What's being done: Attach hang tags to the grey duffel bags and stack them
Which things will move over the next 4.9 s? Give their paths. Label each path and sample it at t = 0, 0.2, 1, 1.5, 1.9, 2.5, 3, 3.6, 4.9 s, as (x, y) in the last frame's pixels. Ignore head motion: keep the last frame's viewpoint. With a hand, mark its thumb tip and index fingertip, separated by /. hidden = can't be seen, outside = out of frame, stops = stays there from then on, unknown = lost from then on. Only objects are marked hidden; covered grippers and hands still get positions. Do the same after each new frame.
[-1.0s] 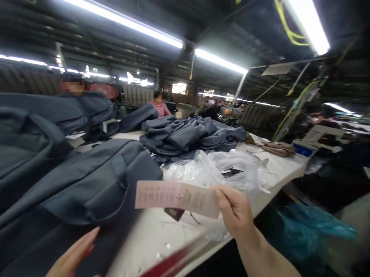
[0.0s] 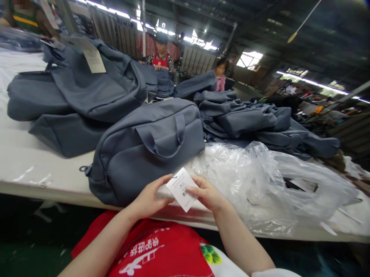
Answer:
black and white hang tag set: (183, 190) (183, 190) (170, 194) (169, 191) (170, 186) (170, 188) (165, 188) (163, 187) (151, 223)
left hand: (170, 198)/(173, 176) (174, 189)/(176, 184) (170, 185)/(167, 177) (158, 181)/(159, 182) (153, 182)/(153, 188) (156, 182)/(155, 186) (162, 183)/(159, 187) (156, 179)/(153, 184) (152, 178)/(156, 176)
right hand: (186, 190)/(179, 183) (187, 190)/(181, 183) (178, 187)/(174, 187) (171, 196)/(167, 198) (175, 191)/(168, 189) (175, 194)/(168, 188) (174, 197)/(166, 191) (175, 194)/(168, 188) (169, 182)/(166, 185)

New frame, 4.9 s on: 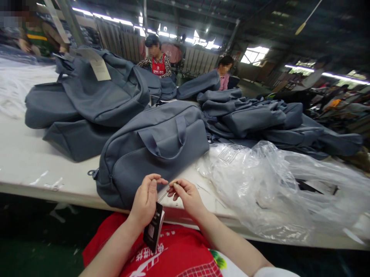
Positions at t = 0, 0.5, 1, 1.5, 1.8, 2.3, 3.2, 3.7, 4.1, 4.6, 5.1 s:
black and white hang tag set: (154, 227) (154, 233) (149, 228) (146, 228) (137, 220) (122, 174) (167, 167) (155, 178) (144, 188) (150, 182) (170, 168)
grey duffel bag: (151, 152) (151, 152) (151, 152) (151, 152) (151, 152) (156, 151) (166, 148) (176, 149) (165, 166) (162, 161) (156, 162)
left hand: (155, 181)/(159, 179) (173, 193)/(166, 198) (168, 194)/(163, 188) (162, 189)/(159, 194) (149, 185)/(150, 192) (118, 147)/(119, 146) (155, 164)/(161, 155) unknown
right hand: (172, 186)/(169, 188) (181, 178)/(177, 181) (174, 170)/(171, 173) (170, 173)/(168, 177) (150, 176)/(147, 177) (167, 132)/(163, 140) (167, 158)/(157, 151) (168, 161)/(171, 162) (178, 172)/(180, 178) (162, 226)/(152, 185) (163, 193)/(156, 173)

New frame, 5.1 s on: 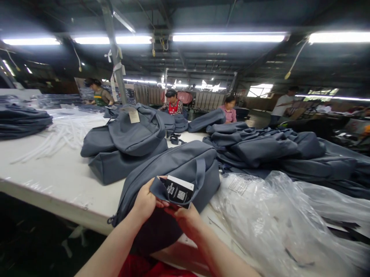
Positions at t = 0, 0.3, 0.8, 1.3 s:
black and white hang tag set: (178, 191) (180, 193) (183, 192) (177, 202)
left hand: (163, 185)/(166, 179) (163, 190)/(169, 180) (164, 195)/(166, 182) (158, 180)/(159, 163)
right hand: (171, 214)/(167, 195) (194, 203)/(184, 183) (182, 196)/(184, 192) (177, 205)/(179, 206)

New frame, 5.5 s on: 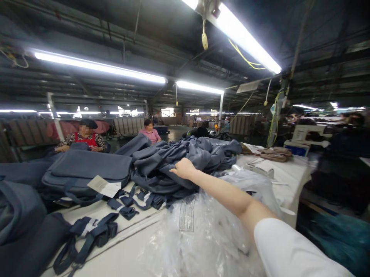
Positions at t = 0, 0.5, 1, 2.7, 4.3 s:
grey duffel bag: (168, 168) (208, 250) (202, 270) outside outside
right hand: (172, 174)/(181, 173) (213, 178)/(220, 174) (194, 190)/(195, 185) (122, 245)/(108, 242) outside/(108, 273)

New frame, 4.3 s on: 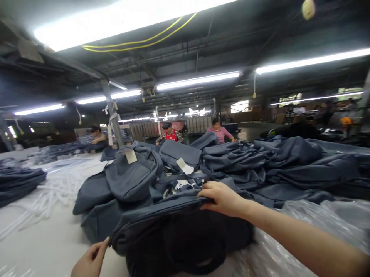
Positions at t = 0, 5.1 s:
right hand: (201, 209)/(199, 201) (177, 187)/(179, 185)

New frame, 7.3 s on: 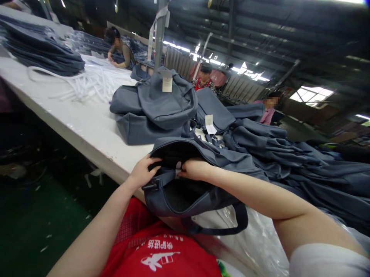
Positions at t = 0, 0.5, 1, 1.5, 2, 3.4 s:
left hand: (159, 165)/(162, 160) (141, 179)/(143, 183) (138, 177)/(139, 175) (147, 169)/(147, 169) (146, 173)/(149, 173) (238, 179)/(234, 176)
right hand: (179, 174)/(185, 172) (151, 186)/(149, 180) (177, 186)/(176, 187) (153, 173)/(156, 178) (151, 174)/(156, 176) (250, 195)/(246, 176)

